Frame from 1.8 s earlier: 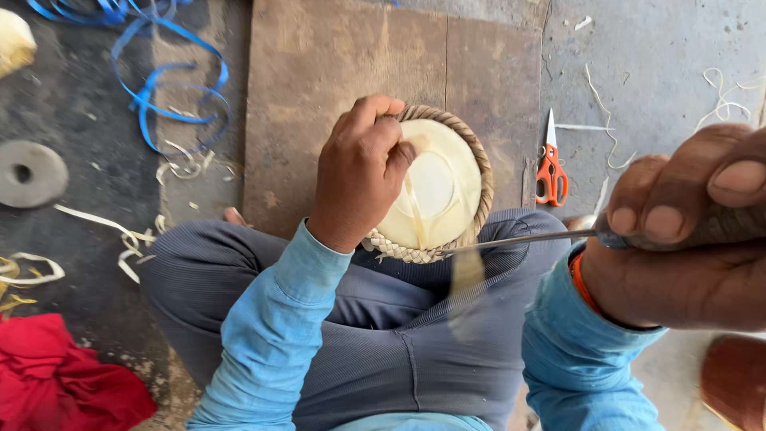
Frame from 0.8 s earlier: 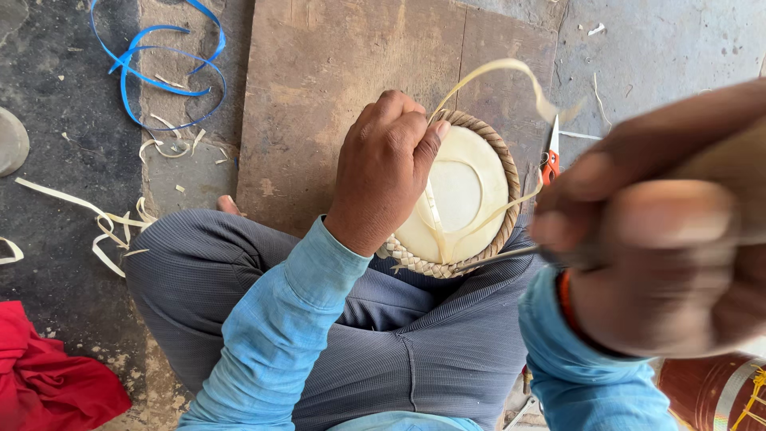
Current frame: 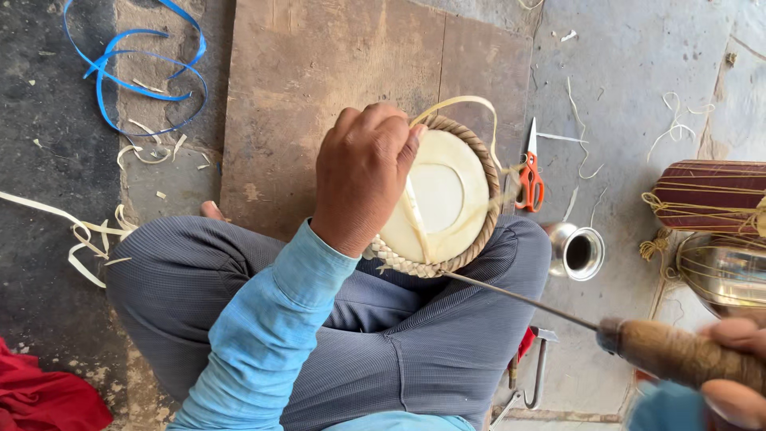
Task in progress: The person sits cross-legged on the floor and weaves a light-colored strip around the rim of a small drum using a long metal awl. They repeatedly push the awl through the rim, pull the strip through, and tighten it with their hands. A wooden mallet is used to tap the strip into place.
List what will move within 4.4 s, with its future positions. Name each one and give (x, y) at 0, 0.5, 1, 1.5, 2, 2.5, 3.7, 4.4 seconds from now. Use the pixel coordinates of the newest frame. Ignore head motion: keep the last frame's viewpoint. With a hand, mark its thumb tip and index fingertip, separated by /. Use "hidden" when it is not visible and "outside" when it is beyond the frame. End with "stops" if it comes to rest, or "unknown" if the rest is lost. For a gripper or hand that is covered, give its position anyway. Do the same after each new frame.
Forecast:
small drum with braided rim: (431, 198) (433, 196) (430, 194) (431, 195) (436, 186) (425, 181) (451, 216) (462, 219)
long metal awl with wooden handle: (604, 332) (592, 346) (560, 336) (515, 340) (455, 342) (447, 322) (469, 374) (457, 353)
light-colored rawhide strip: (425, 117) (425, 105) (420, 96) (417, 100) (425, 91) (424, 81) (472, 296) (433, 183)
left hand: (423, 131)/(403, 138) (425, 124)/(404, 133) (418, 113)/(399, 126) (419, 116)/(393, 137) (424, 108)/(398, 127) (419, 105)/(385, 127) (477, 341)/(456, 304) (420, 259)/(399, 270)
right hand: (597, 318)/(588, 284) (644, 396)/(607, 341) (600, 373)/(574, 323) (541, 390)/(526, 346) (465, 388)/(464, 347) (454, 362)/(453, 326) (504, 374)/(502, 364) (467, 372)/(472, 345)

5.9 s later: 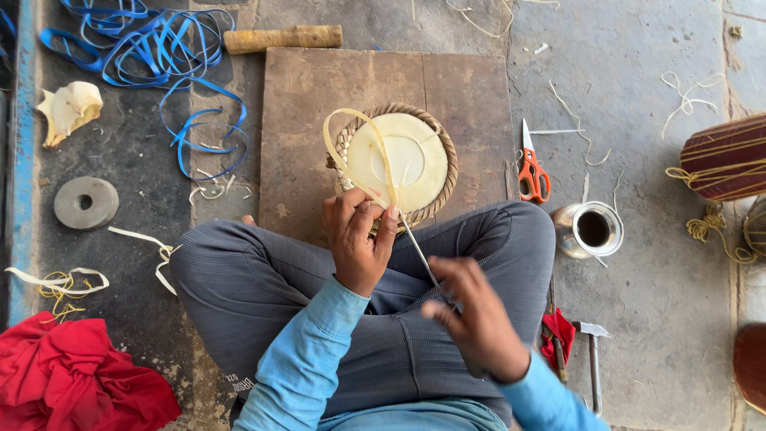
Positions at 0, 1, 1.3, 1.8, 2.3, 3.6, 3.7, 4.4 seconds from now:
small drum with braided rim: (395, 165) (391, 162) (401, 164) (397, 165) (393, 164) (416, 181) stops
long metal awl with wooden handle: (436, 285) (444, 299) (440, 314) (436, 377) (433, 367) stops
light-colored rawhide strip: (359, 117) (363, 127) (399, 139) (420, 233) (412, 235) (437, 282) (440, 289) (417, 252)
left hand: (395, 208)/(383, 213) (405, 215)/(391, 212) (404, 219)/(397, 211) (400, 215)/(396, 205) (389, 210)/(387, 201) (444, 186)/(427, 183) (450, 168)/(432, 162) (448, 152)/(427, 148)
right hand: (423, 307)/(430, 264) (422, 231)/(431, 215) (435, 330)/(430, 311) (461, 404)/(448, 373) (431, 425)/(411, 400) (418, 251)/(408, 248) (417, 256)/(405, 252) (420, 252)/(409, 268)

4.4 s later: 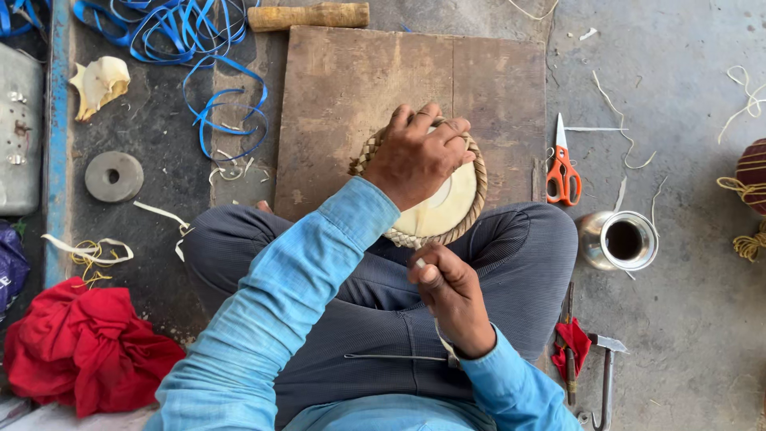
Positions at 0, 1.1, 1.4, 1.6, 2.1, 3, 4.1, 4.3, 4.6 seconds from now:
small drum with braided rim: (431, 192) (425, 174) (424, 174) (424, 176) (423, 173) (419, 167) (404, 161) stops
long metal awl with wooden handle: (425, 358) (581, 318) (678, 294) (579, 263) (562, 254) (579, 286) (492, 308) (467, 313) (449, 319)
light-colored rawhide strip: (424, 268) (468, 318) stops
left hand: (470, 158)/(448, 151) (421, 207)/(411, 181) (424, 263)/(416, 228) (428, 257)/(416, 228) (430, 258)/(415, 229) (424, 254)/(412, 225) (423, 240)/(400, 224) stops

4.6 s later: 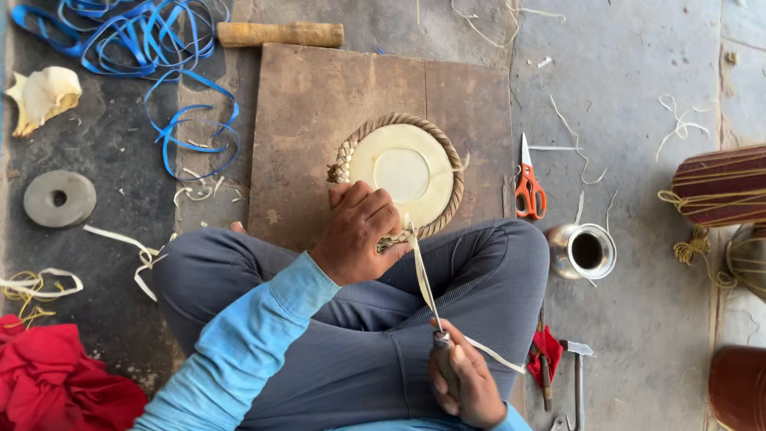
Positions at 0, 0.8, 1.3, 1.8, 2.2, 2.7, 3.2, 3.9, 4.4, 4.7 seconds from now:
small drum with braided rim: (399, 175) (406, 183) (400, 184) (409, 180) (405, 180) (404, 179) (396, 169) (399, 165) (408, 162) (412, 177)
long metal awl with wooden handle: (438, 326) (442, 338) (442, 338) (440, 329) (428, 320) (428, 321) (436, 401) (419, 366) stops
light-colored rawhide strip: (431, 302) (437, 311) (426, 282) (440, 290) (434, 293) (435, 293) (452, 321) (423, 262) (430, 262) (445, 307)
left hand: (412, 249)/(393, 234) (422, 241)/(427, 233) (434, 279)/(422, 277) (405, 219)/(391, 219) (404, 220)/(390, 223) (418, 233)/(404, 229) (395, 221)/(390, 210) (402, 233)/(396, 221) (404, 134)/(387, 116) (427, 117)/(401, 116)
right hand: (462, 348)/(434, 321) (447, 289)/(433, 283) (438, 284)/(422, 251) (429, 340)/(442, 288) (410, 343)/(413, 299) (414, 345)/(406, 309) outside/(444, 402) (429, 248)/(437, 247) (431, 238)/(431, 219) (418, 247)/(413, 245)

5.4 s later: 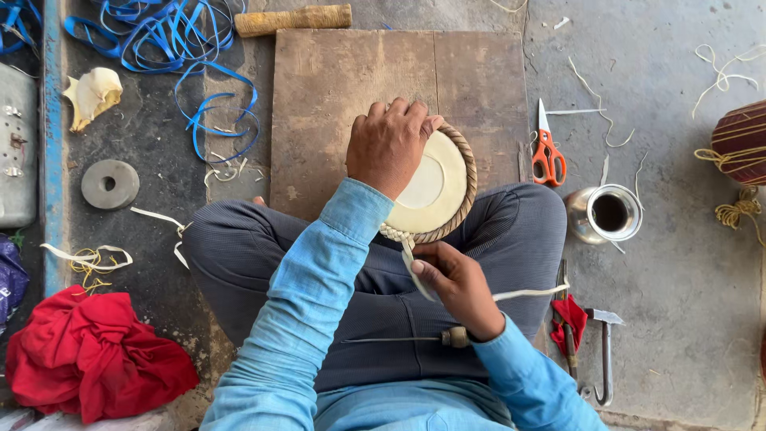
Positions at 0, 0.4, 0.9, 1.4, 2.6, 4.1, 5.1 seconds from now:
small drum with braided rim: (419, 180) (420, 186) (419, 178) (398, 136) (357, 130) (375, 127) (374, 125)
long metal awl with wooden handle: (431, 339) (431, 339) (431, 339) (431, 339) (480, 211) (438, 184) (438, 172)
light-colored rawhide strip: (426, 287) (428, 289) (421, 280) (420, 252) (307, 97) (369, 73) (362, 60)
left hand: (440, 122)/(415, 123) (438, 125)/(414, 123) (434, 125)/(413, 115) (405, 205)/(407, 186) (287, 29)/(336, 75) (381, 97)/(372, 79) (403, 106)/(367, 78)
right hand: (421, 264)/(414, 258) (423, 261)/(415, 265) (426, 272)/(423, 279) (434, 259)/(419, 268) (492, 257)/(487, 228) (446, 225)/(451, 184) (443, 205)/(447, 168)

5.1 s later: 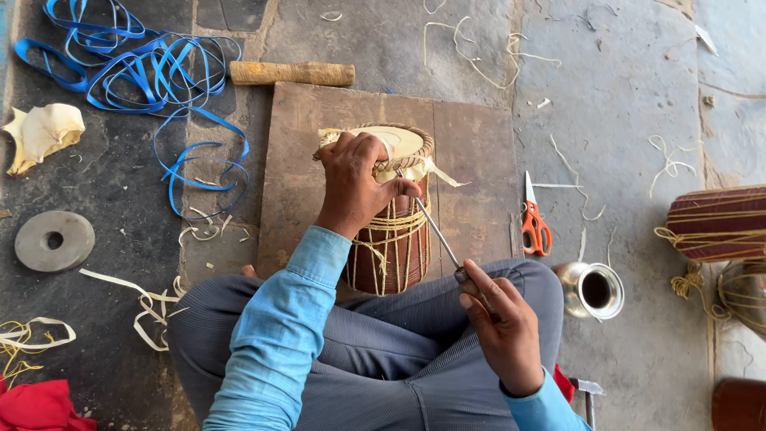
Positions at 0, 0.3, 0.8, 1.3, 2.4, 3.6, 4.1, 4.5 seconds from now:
small drum with braided rim: (388, 210) (380, 211) (376, 212) (374, 207) (399, 218) (403, 233) (407, 242) (405, 236)
long metal awl with wooden handle: (456, 263) (445, 251) (440, 240) (437, 236) (427, 274) (434, 287) stops
light-colored rawhide strip: (381, 144) (368, 138) (353, 133) (350, 129) (402, 169) (514, 323) (367, 163) (341, 166)
left hand: (422, 194)/(383, 161) (412, 183)/(375, 155) (402, 178)/(364, 158) (401, 175)/(360, 159) (417, 190)/(427, 170) (415, 213)/(427, 197) (430, 223)/(426, 187) (431, 215)/(436, 196)
right hand: (462, 300)/(468, 262) (460, 287)/(460, 253) (459, 279)/(455, 244) (463, 253)/(452, 226) (426, 292)/(434, 258) outside/(588, 414) (442, 216)/(438, 205) (431, 217)/(451, 182)

